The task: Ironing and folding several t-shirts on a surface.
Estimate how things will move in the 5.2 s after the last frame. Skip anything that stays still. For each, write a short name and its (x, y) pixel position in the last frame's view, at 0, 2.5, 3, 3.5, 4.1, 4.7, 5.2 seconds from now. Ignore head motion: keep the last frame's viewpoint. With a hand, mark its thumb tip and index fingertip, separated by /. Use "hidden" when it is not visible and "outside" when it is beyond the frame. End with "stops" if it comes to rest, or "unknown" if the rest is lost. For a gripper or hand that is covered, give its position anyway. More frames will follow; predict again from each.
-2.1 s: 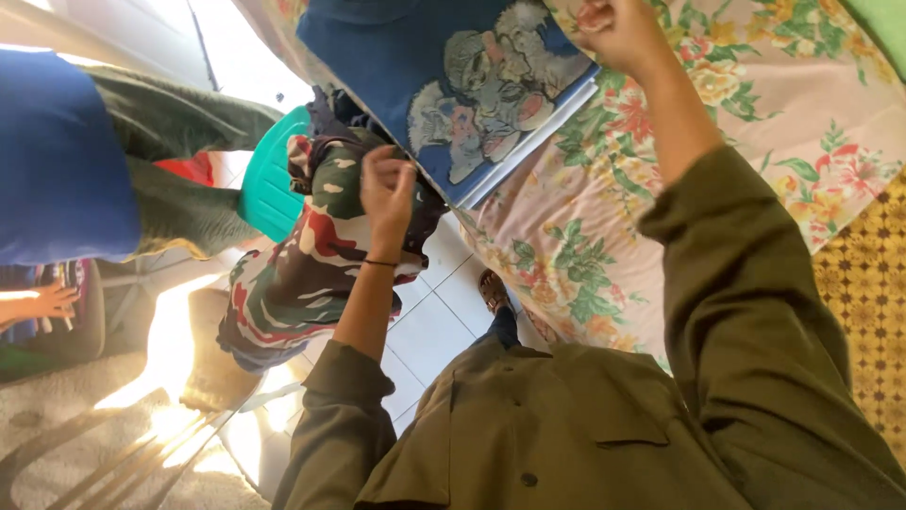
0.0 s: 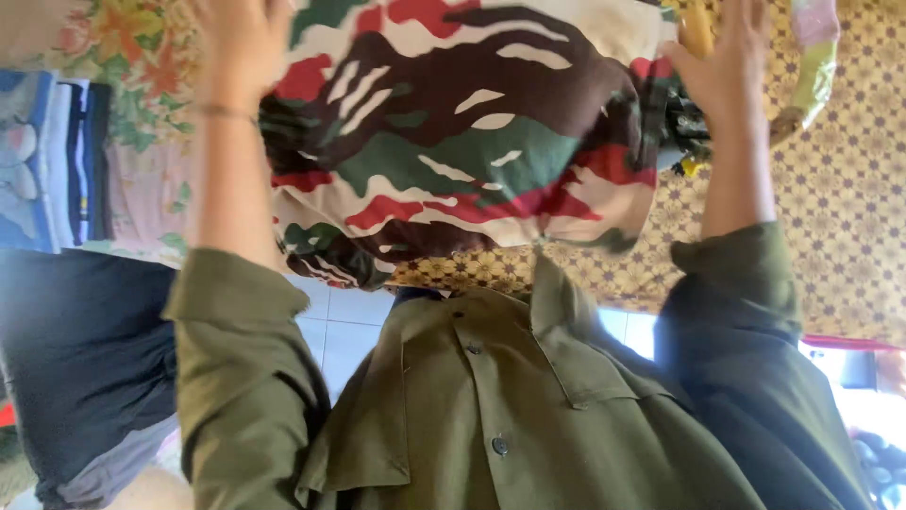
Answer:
red and green camouflage t-shirt: (460, 127) hidden hidden hidden (536, 78) (548, 83) (530, 102)

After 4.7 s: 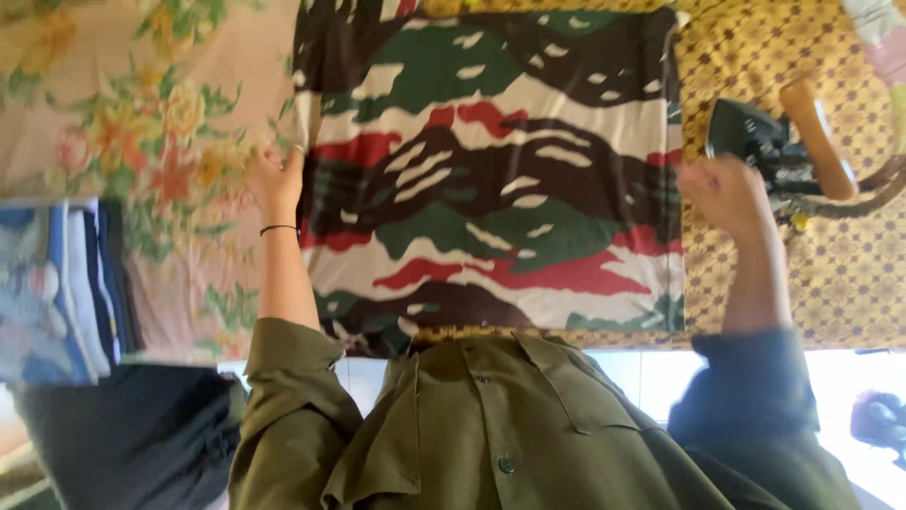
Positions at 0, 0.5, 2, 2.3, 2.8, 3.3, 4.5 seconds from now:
red and green camouflage t-shirt: (488, 173) (478, 189) (495, 162) (495, 162) (495, 162) (495, 162) (451, 191)
black iron with wooden handle: (767, 146) (767, 146) (767, 146) (767, 146) (767, 146) (774, 149) (222, 327)
left hand: (295, 151)/(271, 151) (244, 133)/(236, 132) (345, 166)/(316, 132) (420, 239)/(389, 207) (481, 256)/(454, 222) (485, 331)/(492, 309) (267, 369)/(270, 373)
right hand: (682, 184)/(688, 175) (685, 33)/outside (642, 158)/(676, 115) (661, 231)/(692, 196) (708, 225)/(735, 189) (794, 124)/(817, 112) (208, 306)/(242, 287)

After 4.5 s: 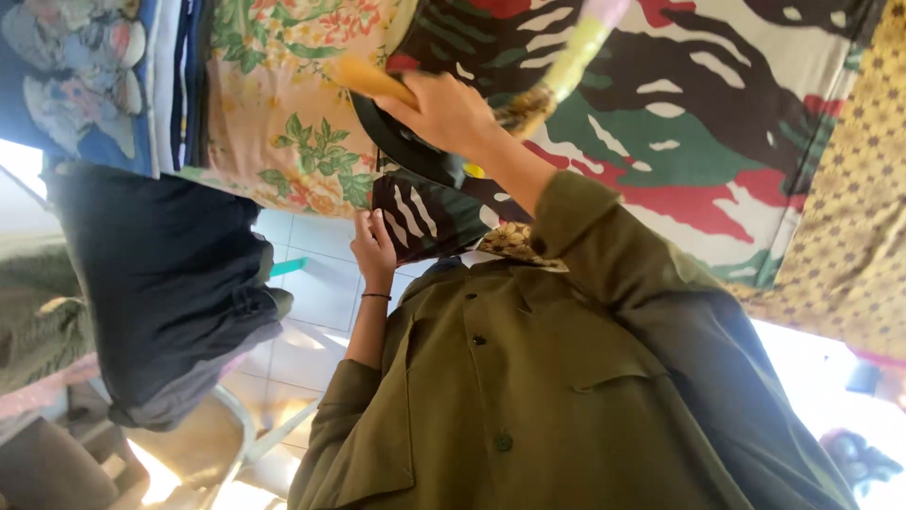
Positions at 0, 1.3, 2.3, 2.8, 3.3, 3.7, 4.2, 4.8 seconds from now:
red and green camouflage t-shirt: (616, 92) (628, 67) (628, 67) (628, 67) (628, 67) (628, 67) (628, 67) (686, 51)
black iron with wooden handle: (411, 130) (582, 165) outside outside (820, 153) (904, 167) outside outside
left hand: (378, 211)/(377, 217) (445, 138)/(431, 97) (457, 135)/(430, 92) (465, 143)/(463, 108) (611, 145)/(600, 100) (533, 112)/(514, 73) (415, 159)/(392, 165) (440, 150)/(436, 157)
right hand: (383, 107)/(411, 104) (567, 170)/(590, 181) outside outside (789, 167)/(804, 170) (877, 179)/(885, 201) outside (901, 206)/outside

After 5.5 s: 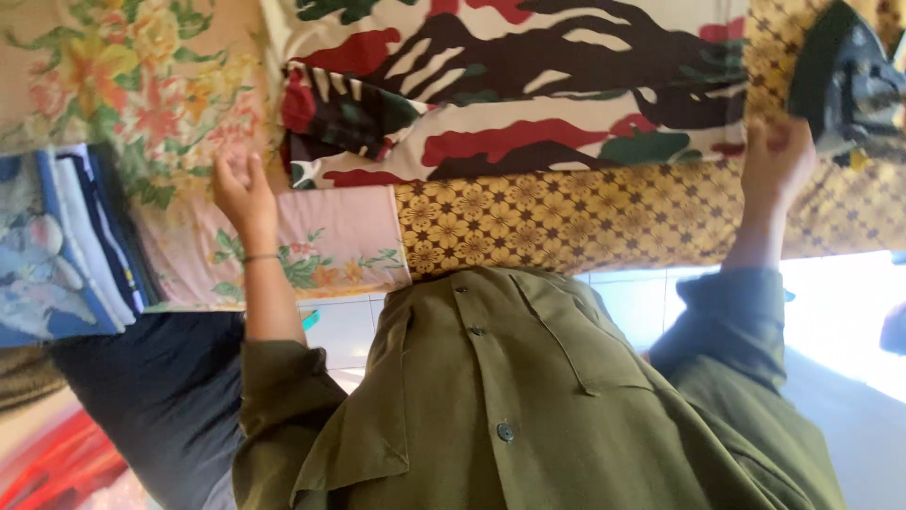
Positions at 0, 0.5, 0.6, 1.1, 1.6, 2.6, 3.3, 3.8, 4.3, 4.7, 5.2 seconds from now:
red and green camouflage t-shirt: (517, 64) (503, 59) (504, 74) (509, 125) (521, 131) (548, 128) (518, 114) stops
black iron with wooden handle: (847, 85) (847, 85) (847, 85) (847, 85) (847, 85) (847, 85) (649, 140) (512, 179) (238, 269) (242, 195) (606, 44)
left hand: (253, 155)/(233, 151) (287, 164)/(287, 171) (277, 175)/(278, 178) (300, 257)/(293, 256) (287, 130)/(278, 131) outside (413, 190)/(380, 152) (332, 266)/(307, 235) (221, 352)/(198, 332) (251, 266)/(218, 244) (254, 188)/(216, 170)
right hand: (755, 128)/(772, 123) (751, 118)/(777, 111) (760, 139)/(786, 124) (726, 226)/(725, 209) (716, 142)/(713, 128) outside unknown

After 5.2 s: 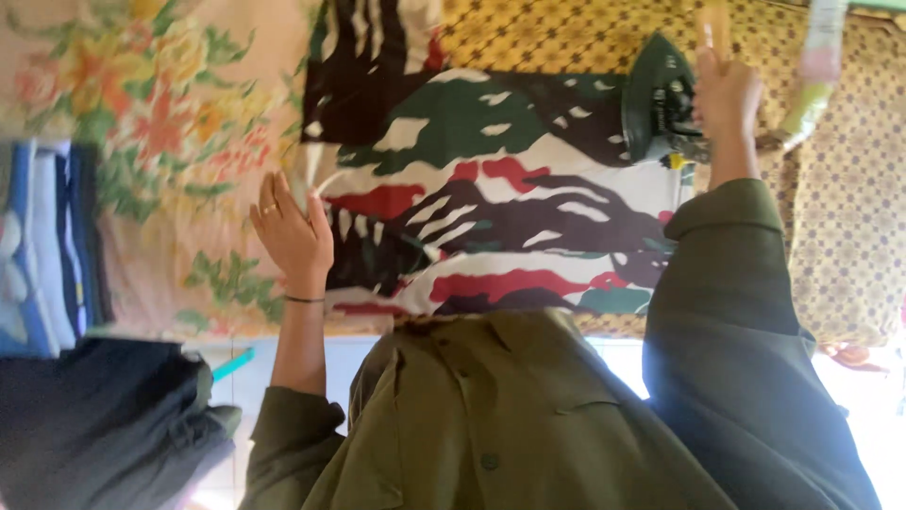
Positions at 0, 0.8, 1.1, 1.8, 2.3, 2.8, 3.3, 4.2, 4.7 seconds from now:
red and green camouflage t-shirt: (495, 191) (546, 220) (533, 205) (512, 234) (507, 216) (518, 217) (539, 232) stops
black iron with wooden handle: (668, 99) (750, 127) (750, 127) (750, 127) (750, 127) (750, 127) (750, 127) (750, 127) (849, 122)
left hand: (319, 193)/(282, 173) (367, 58)/(348, 61) (349, 51)/(335, 74) (334, 207)/(319, 210) (303, 182)/(299, 183) (315, 121)/(296, 128) (319, 115)/(309, 120) (594, 207)/(578, 164) (532, 215)/(489, 194)
right hand: (698, 52)/(694, 84) (832, 116)/(839, 86) (745, 147)/(748, 136) (587, 204)/(587, 190) (404, 147)/(433, 159) (400, 174)/(416, 166) (386, 202)/(404, 147) (722, 197)/(755, 153) (900, 103)/outside

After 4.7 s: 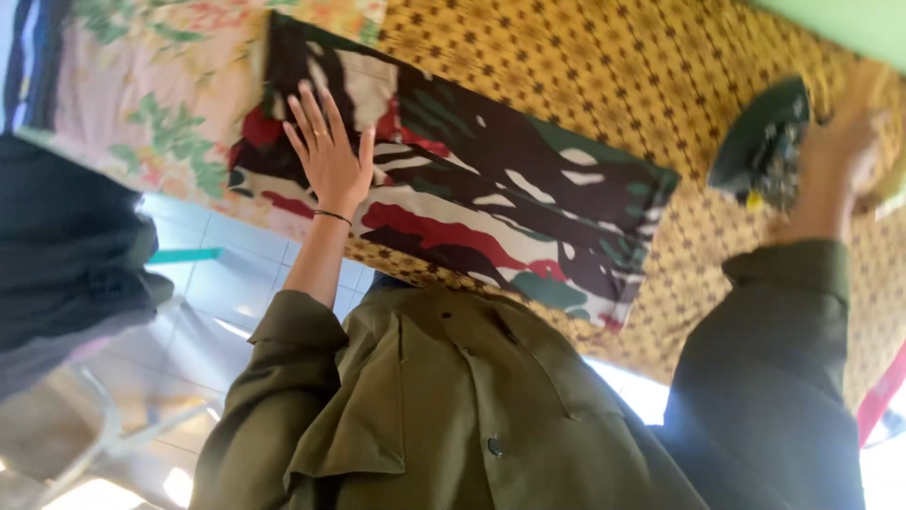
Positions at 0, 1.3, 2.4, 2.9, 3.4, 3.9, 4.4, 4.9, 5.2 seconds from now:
red and green camouflage t-shirt: (446, 177) (446, 177) (446, 177) (423, 177) (356, 173) (327, 158) (342, 168) (342, 168) (346, 157)
black iron with wooden handle: (772, 144) (282, 64) (698, 245) (667, 246) stops
left hand: (372, 121)/(327, 83) (171, 259)/(138, 240) (430, 189)/(423, 144) (472, 230)/(464, 176) (356, 143)/(388, 111) (197, 99)/(249, 74) (86, 99)/(134, 52) (297, 100)/(284, 68) (436, 119)/(436, 98)
right hand: (806, 129)/(897, 113) (218, 31)/(272, 21) (740, 216)/(761, 213) (576, 262)/(613, 255) (433, 211)/(458, 157) (311, 231)/(315, 187) (370, 210)/(406, 164) (444, 188)/(467, 175) (399, 274)/(417, 278)

